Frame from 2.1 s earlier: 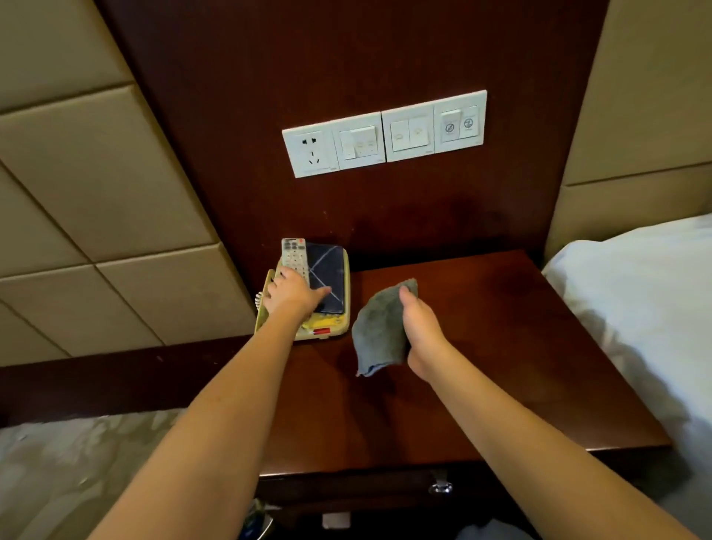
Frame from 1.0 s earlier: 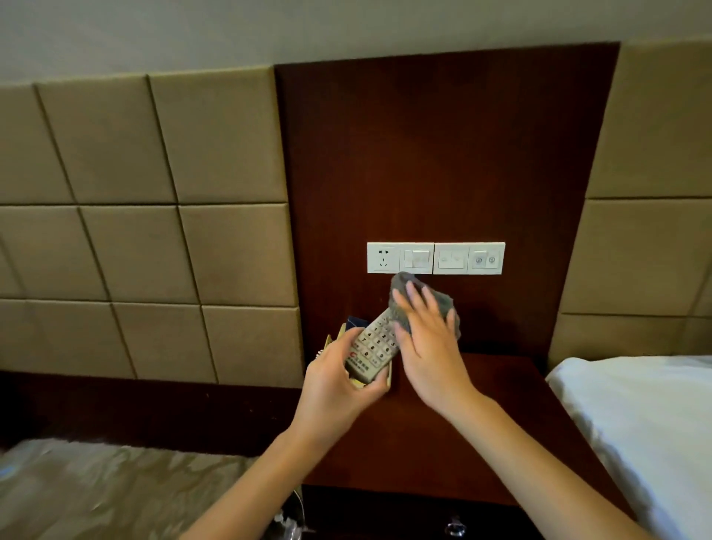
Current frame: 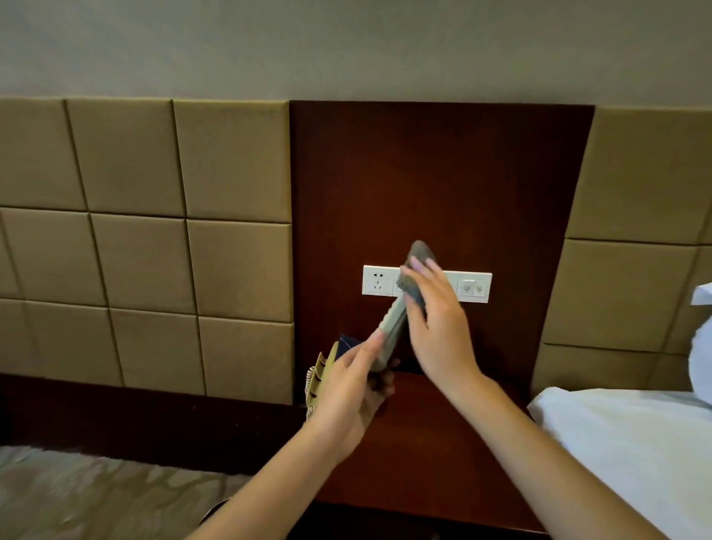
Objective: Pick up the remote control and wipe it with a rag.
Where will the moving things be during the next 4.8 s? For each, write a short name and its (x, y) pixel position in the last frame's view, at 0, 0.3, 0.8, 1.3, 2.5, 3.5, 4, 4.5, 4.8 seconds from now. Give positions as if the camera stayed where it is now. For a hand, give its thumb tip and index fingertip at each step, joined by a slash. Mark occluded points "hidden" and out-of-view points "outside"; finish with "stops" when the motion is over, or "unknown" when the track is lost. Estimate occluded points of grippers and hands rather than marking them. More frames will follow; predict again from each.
light gray remote control: (392, 326) (375, 316) (370, 318) (372, 320) (398, 330) (388, 332) (375, 324) (372, 319) (394, 323)
gray rag: (417, 276) (374, 320) (375, 317) (402, 292) (415, 280) (412, 298) (395, 300) (391, 321) (422, 293)
left hand: (384, 336)/(397, 338) (344, 326)/(378, 319) (346, 337)/(381, 331) (349, 328)/(390, 334) (367, 344)/(409, 358) (368, 327)/(398, 345) (360, 320)/(389, 330) (355, 316)/(384, 327) (376, 321)/(400, 336)
right hand: (404, 291)/(401, 263) (345, 354)/(343, 306) (345, 353)/(337, 307) (379, 298)/(375, 266) (417, 273)/(397, 268) (399, 314)/(391, 284) (385, 318)/(373, 287) (385, 319)/(368, 299) (420, 263)/(424, 240)

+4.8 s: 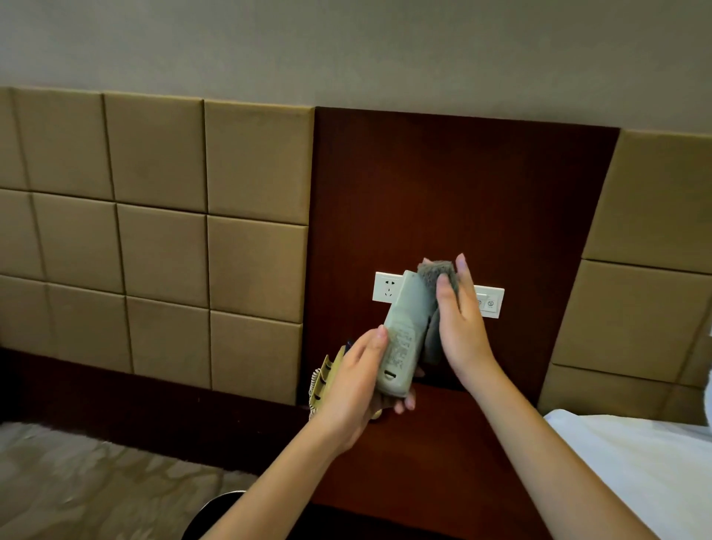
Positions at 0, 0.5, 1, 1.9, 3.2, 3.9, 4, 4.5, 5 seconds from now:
light gray remote control: (407, 331) (395, 305) (387, 293) (329, 289) (403, 350) (367, 346) (377, 363) (423, 425) (487, 451)
gray rag: (436, 303) (411, 325) (388, 334) (366, 318) (428, 355) (448, 469) (454, 430) (438, 523) (443, 532)
left hand: (389, 327)/(412, 344) (388, 305)/(404, 313) (377, 274)/(390, 286) (317, 250)/(360, 285) (414, 339)/(416, 340) (365, 329)/(368, 333) (373, 347)/(384, 351) (415, 418)/(424, 414) (464, 444)/(463, 440)
right hand: (436, 273)/(441, 251) (400, 331)/(409, 285) (368, 349)/(391, 301) (359, 314)/(355, 279) (439, 323)/(439, 300) (447, 415)/(444, 406) (465, 407)/(463, 400) (449, 461)/(447, 481) (485, 472)/(501, 465)

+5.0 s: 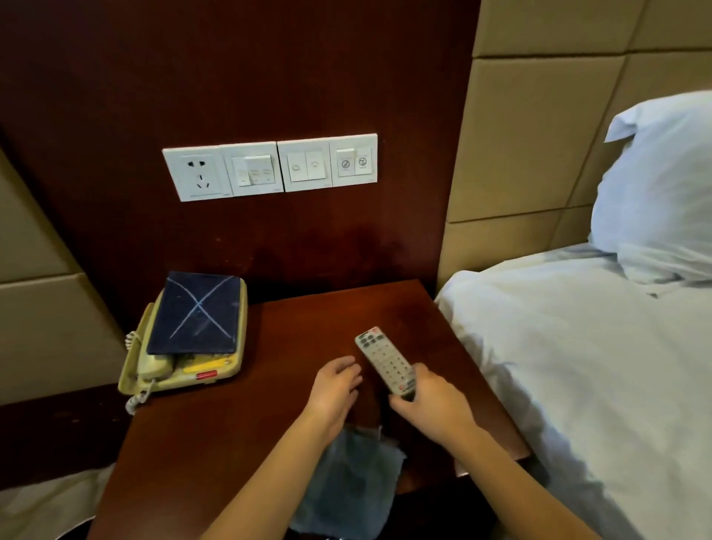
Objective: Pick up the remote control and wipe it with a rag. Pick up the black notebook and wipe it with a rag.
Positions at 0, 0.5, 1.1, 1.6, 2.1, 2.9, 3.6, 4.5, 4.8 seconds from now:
light gray remote control: (387, 361) (429, 327) stops
gray rag: (350, 484) (350, 484) (349, 477) (317, 387) (322, 390) (297, 175) outside outside hidden
dark navy-black notebook: (197, 313) (197, 313) (197, 313) (197, 313) (193, 312) (177, 245) outside hidden hidden
left hand: (356, 367)/(356, 358) (327, 350)/(335, 344) (225, 377)/(235, 369) (146, 342)/(133, 352) (184, 339)/(142, 344) (106, 275)/(117, 270) outside outside unknown
right hand: (386, 392)/(406, 371) (421, 347)/(448, 345) (310, 458)/(334, 428) (307, 357)/(318, 349) (319, 361)/(325, 359) (250, 202)/(249, 145) outside/(27, 25) unknown

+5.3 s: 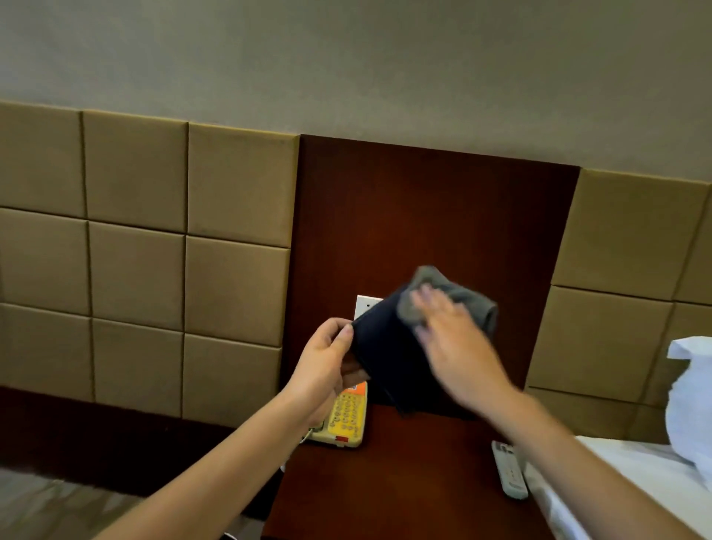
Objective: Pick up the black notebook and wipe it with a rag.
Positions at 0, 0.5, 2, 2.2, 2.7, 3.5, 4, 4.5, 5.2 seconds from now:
gray rag: (448, 305) (400, 344) (365, 362) (362, 367) (323, 354) (321, 364) (330, 341) (387, 420) (341, 349)
dark navy-black notebook: (406, 345) (427, 345) (396, 368) (390, 372) (369, 369) (379, 342) (378, 337) (380, 375) (366, 390)
left hand: (352, 326)/(366, 333) (353, 340)/(370, 345) (316, 353)/(329, 354) (314, 348)/(331, 349) (362, 342)/(347, 310) (308, 307)/(346, 328) (339, 349)/(345, 340) (414, 448)/(416, 375) (357, 356)/(353, 313)
right hand: (420, 320)/(413, 285) (372, 369)/(364, 331) (431, 329)/(456, 311) (425, 357)/(419, 365) (411, 357)/(402, 361) (436, 328)/(426, 324) (425, 329)/(427, 337) (410, 365)/(392, 353) (394, 366)/(378, 343)

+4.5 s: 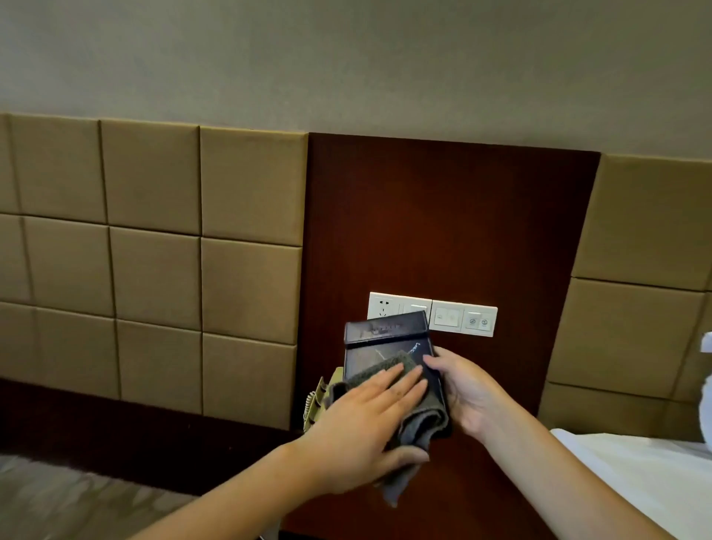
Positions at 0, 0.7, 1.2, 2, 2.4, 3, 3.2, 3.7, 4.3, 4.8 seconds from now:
gray rag: (398, 418) (351, 346) (359, 343) (376, 337) (358, 337) (346, 340) (363, 334) (390, 394) (397, 409) (385, 364)
dark navy-black notebook: (392, 372) (377, 387) (373, 400) (362, 419) (393, 404) (405, 389) (398, 383) (411, 373) (419, 387) (419, 381)
left hand: (425, 446)/(427, 372) (368, 354)/(363, 310) (384, 349)/(391, 304) (405, 349)/(415, 307) (365, 335)/(360, 334) (357, 331)/(354, 331) (399, 358)/(403, 312) (417, 429)/(431, 374) (420, 432)/(438, 384) (399, 376)/(415, 335)
right hand: (421, 361)/(403, 350) (405, 363)/(388, 340) (400, 373)/(385, 349) (392, 384)/(378, 360) (415, 367)/(393, 346) (436, 356)/(416, 336) (431, 356)/(414, 337) (443, 361)/(431, 342) (453, 376)/(439, 354) (455, 368)/(443, 345)

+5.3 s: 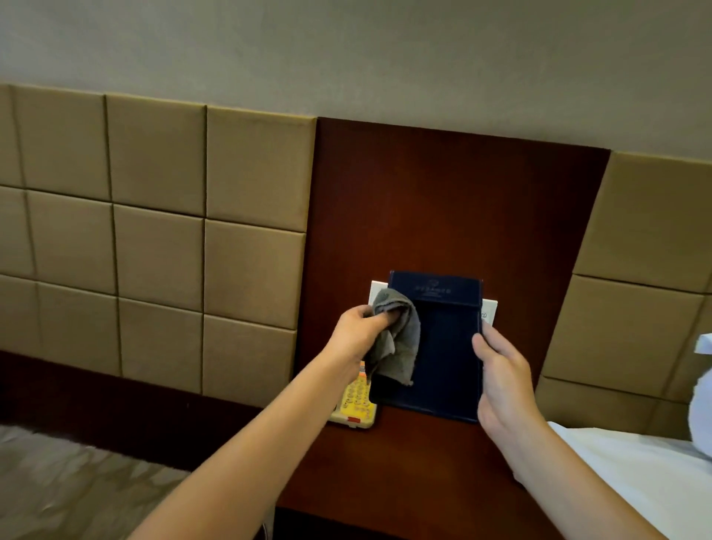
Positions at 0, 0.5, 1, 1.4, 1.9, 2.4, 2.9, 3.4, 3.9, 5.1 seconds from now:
gray rag: (393, 335) (375, 332) (384, 411) (384, 337) (396, 430) (386, 357) (353, 360) (343, 337) (331, 356) (338, 327)
dark navy-black notebook: (431, 345) (421, 353) (441, 354) (426, 348) (448, 350) (446, 342) (414, 334) (408, 367) (399, 359) (410, 364)
left hand: (397, 311)/(399, 313) (383, 306)/(386, 307) (386, 379)/(393, 378) (385, 309)/(391, 306) (389, 403)/(400, 395) (370, 331)/(384, 330) (346, 338)/(353, 335) (347, 311)/(356, 317) (330, 332)/(340, 334) (332, 310)/(341, 307)
right hand: (476, 335)/(470, 311) (467, 344)/(463, 322) (486, 347)/(482, 329) (474, 336)/(476, 312) (490, 350)/(490, 332) (481, 353)/(488, 340) (476, 336)/(490, 323) (439, 319)/(448, 310) (435, 316)/(448, 313) (457, 329)/(450, 338)

